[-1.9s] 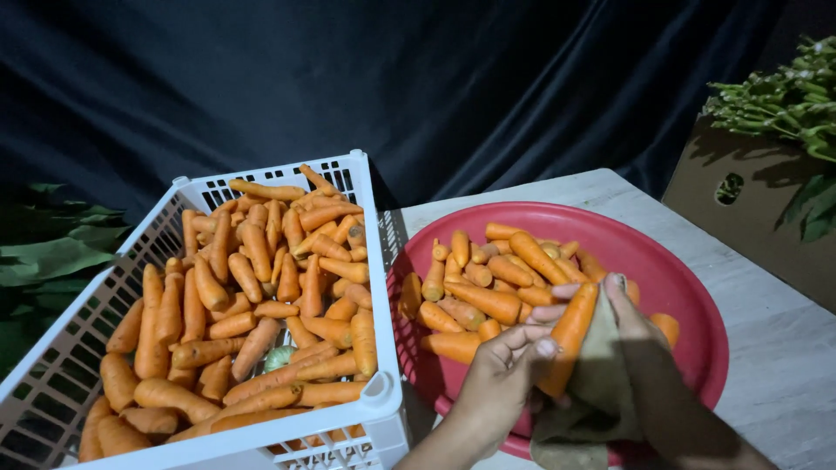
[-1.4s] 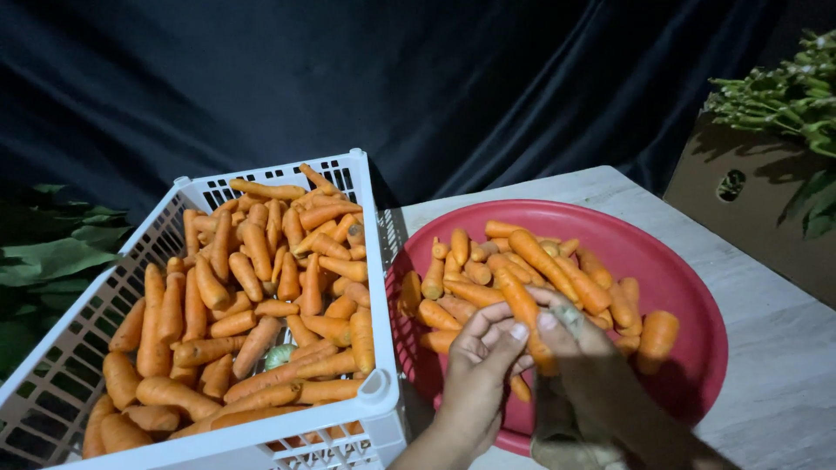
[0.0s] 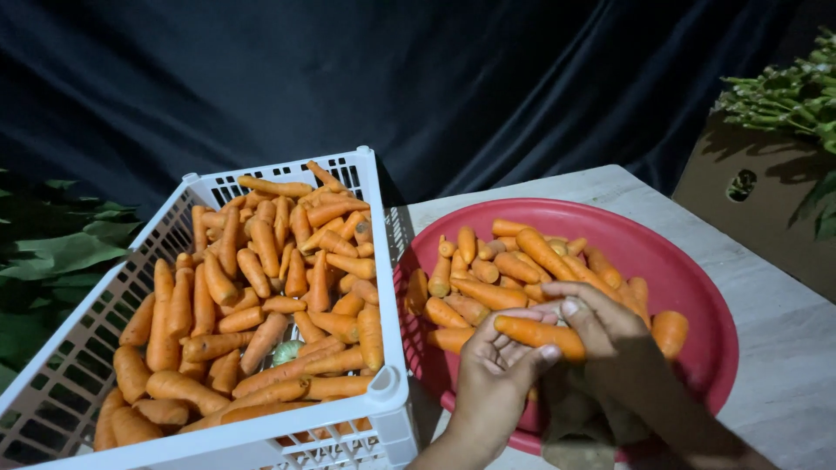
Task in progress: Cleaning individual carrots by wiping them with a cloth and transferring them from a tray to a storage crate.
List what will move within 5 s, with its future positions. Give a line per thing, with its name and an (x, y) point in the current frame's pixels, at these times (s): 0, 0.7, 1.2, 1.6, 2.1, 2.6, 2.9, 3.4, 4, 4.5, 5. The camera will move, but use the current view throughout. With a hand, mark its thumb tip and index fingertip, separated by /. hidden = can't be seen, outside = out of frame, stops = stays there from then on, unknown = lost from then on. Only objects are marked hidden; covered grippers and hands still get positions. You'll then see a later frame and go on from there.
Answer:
thick carrot: (539, 336) (529, 326) (581, 333) (557, 330) (583, 337) (564, 339) (573, 340) (576, 345) (577, 340) (539, 320) (548, 327)
beige wiping cloth: (581, 411) (577, 404) (594, 390) (573, 408) (595, 389) (592, 395) (598, 386) (596, 401) (592, 402) (572, 387) (563, 412)
left hand: (557, 347)/(544, 318) (527, 317)/(532, 308) (564, 355)/(560, 321) (564, 364)/(541, 336) (571, 362)/(570, 325) (571, 352)/(559, 333) (575, 351)/(575, 332) (568, 349)/(575, 331) (559, 335)/(571, 363) (514, 309)/(537, 327) (519, 310)/(554, 310)
right hand: (567, 304)/(541, 291) (562, 327)/(540, 293) (634, 260)/(598, 266) (562, 310)/(545, 266) (630, 253)/(588, 260) (591, 288)/(557, 280) (616, 271)/(575, 267) (589, 286)/(555, 275) (584, 289)/(553, 279) (585, 293)/(546, 260) (520, 350)/(512, 308)

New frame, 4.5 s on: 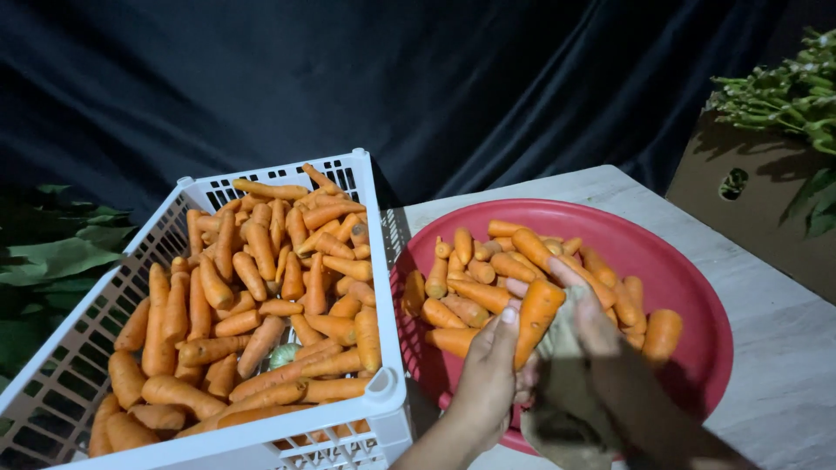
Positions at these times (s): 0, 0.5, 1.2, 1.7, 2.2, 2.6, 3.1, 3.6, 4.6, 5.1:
thick carrot: (534, 320) (544, 326) (561, 306) (547, 333) (569, 342) (586, 350) (555, 301) (576, 248) (590, 257) (590, 257)
beige wiping cloth: (568, 385) (559, 411) (582, 405) (585, 417) (593, 407) (607, 391) (601, 389) (590, 399) (592, 368) (587, 344)
left hand: (510, 308)/(533, 326) (515, 310)/(549, 309) (544, 330)/(523, 296) (551, 336)/(539, 308) (560, 347)/(553, 309) (586, 380)/(563, 338) (530, 323)/(517, 314) (584, 254)/(578, 224) (537, 223)/(541, 211) (300, 298)/(294, 290)
right hand: (580, 292)/(541, 260) (516, 350)/(508, 307) (558, 319)/(553, 293) (530, 362)/(523, 340) (592, 285)/(575, 290) (633, 248)/(602, 298) (613, 256)/(583, 306) (555, 332)/(558, 335) (583, 304)/(568, 274) unknown

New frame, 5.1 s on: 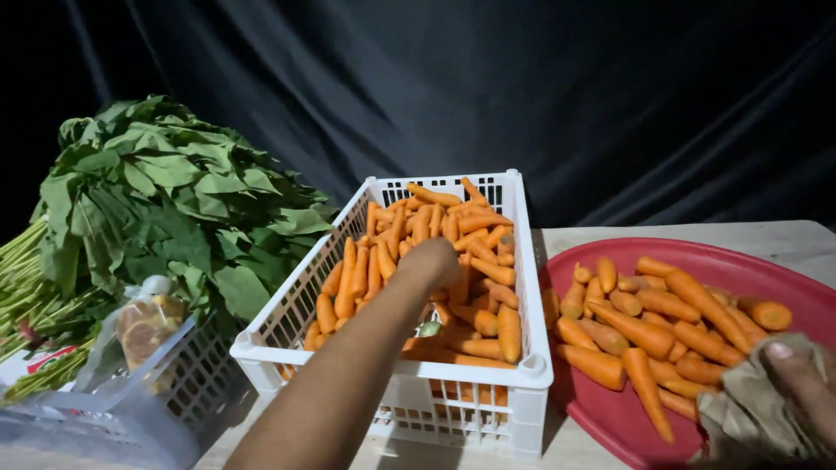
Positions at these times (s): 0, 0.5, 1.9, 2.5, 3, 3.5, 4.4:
small tapered carrot: (460, 279) hidden hidden (734, 379) (737, 382) (740, 389) (726, 374)
beige wiping cloth: (743, 402) (741, 384) (708, 362) (752, 414) (751, 417) (751, 425) (737, 424)
left hand: (452, 285)/(447, 278) (459, 289)/(450, 289) (738, 414)/(716, 401) (728, 407)/(743, 397) (738, 406)/(755, 407) (745, 412)/(753, 385) (722, 392)/(717, 367)

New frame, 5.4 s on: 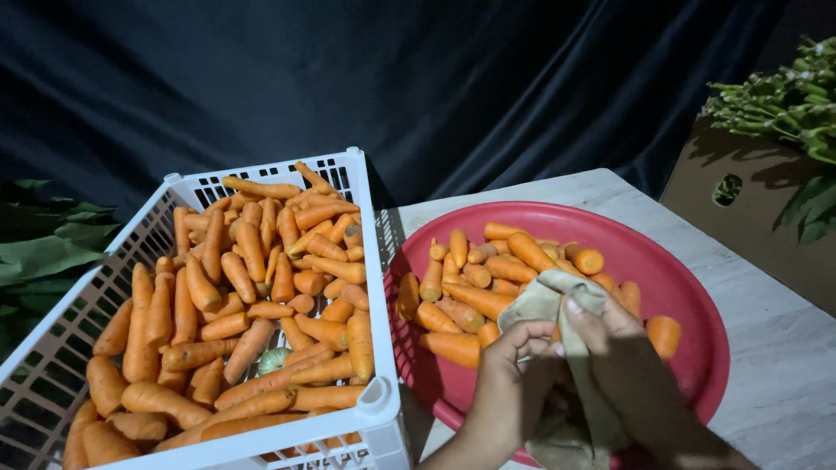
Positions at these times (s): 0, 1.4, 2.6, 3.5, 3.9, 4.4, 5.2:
small tapered carrot: (559, 342) (562, 340) (552, 343) (576, 344) (564, 334) (544, 308) (546, 321)
beige wiping cloth: (568, 359) (568, 380) (578, 385) (595, 377) (585, 385) (587, 368) (582, 373)
left hand: (565, 354)/(563, 330) (565, 359)/(554, 330) (565, 350)/(542, 326) (565, 350)/(562, 336) (551, 337)/(552, 332) (531, 330)/(535, 311) (532, 332)/(550, 316)
right hand: (577, 305)/(557, 300) (581, 293)/(553, 301) (587, 293)/(564, 308) (609, 267)/(574, 284) (587, 294)/(567, 297) (607, 284)/(580, 267) (582, 291)/(559, 267)

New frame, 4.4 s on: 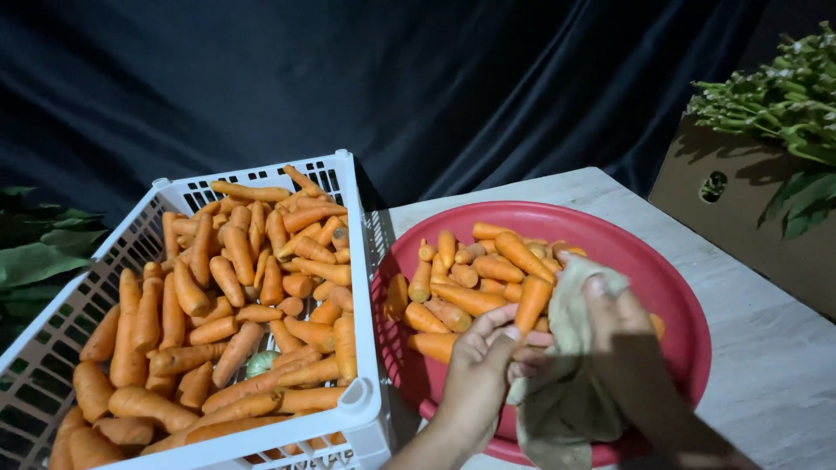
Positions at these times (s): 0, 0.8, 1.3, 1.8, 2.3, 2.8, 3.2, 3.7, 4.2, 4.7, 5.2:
small tapered carrot: (530, 307) (532, 319) (547, 340) (531, 308) (557, 330) (554, 336) (539, 331) (556, 353) (552, 349) (537, 339) (497, 325)
beige wiping cloth: (572, 366) (567, 370) (575, 371) (572, 367) (572, 387) (572, 381) (565, 383) (568, 395) (570, 397) (559, 401) (564, 361)
left hand: (518, 329)/(522, 310) (519, 330)/(537, 315) (547, 349)/(556, 324) (532, 340)/(523, 307) (565, 372)/(548, 316) (543, 346)/(546, 321) (545, 350)/(523, 298) (555, 369)/(548, 314) (554, 359)/(546, 310) (548, 369)/(525, 305) (515, 330)/(483, 302)
right hand: (590, 282)/(565, 266) (566, 289)/(544, 266) (581, 279)/(555, 276) (596, 275)/(576, 262) (572, 289)/(553, 270) (574, 289)/(562, 272) (559, 308)/(538, 277) (564, 295)/(540, 275) (547, 318)/(539, 279) (535, 320)/(516, 292) (585, 282)/(542, 279)

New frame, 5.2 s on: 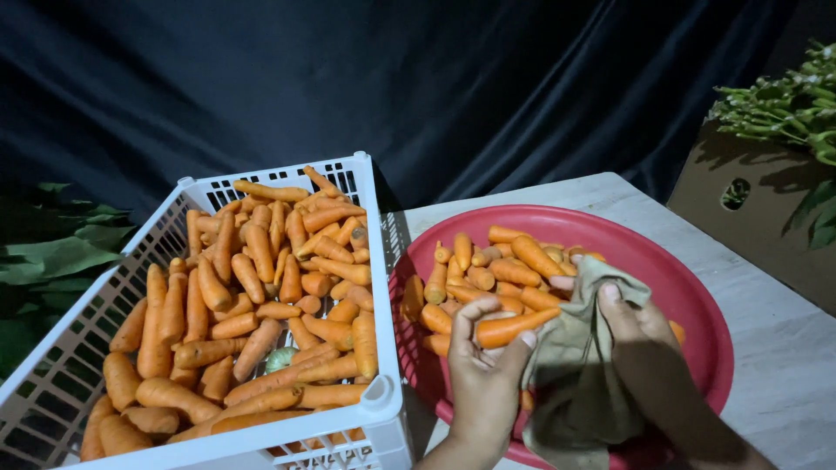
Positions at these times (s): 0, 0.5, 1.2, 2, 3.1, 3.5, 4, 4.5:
small tapered carrot: (513, 328) (532, 335) (572, 338) (559, 327) (568, 260) (572, 252) (664, 286) (664, 286)
beige wiping cloth: (581, 366) (560, 364) (599, 373) (587, 374) (552, 422) stops
left hand: (532, 332)/(500, 305) (513, 333)/(521, 293) (563, 355)/(578, 310) (552, 345)/(559, 314) (541, 290)/(528, 259) (558, 256)/(548, 246) (561, 259)/(576, 250) (551, 260)/(568, 249)
right hand: (604, 286)/(560, 282) (563, 325)/(561, 267) (625, 279)/(602, 283) (609, 281)/(593, 285) (531, 347)/(516, 353) (529, 359)/(537, 375) (525, 361)/(534, 373) (527, 359)/(542, 380)

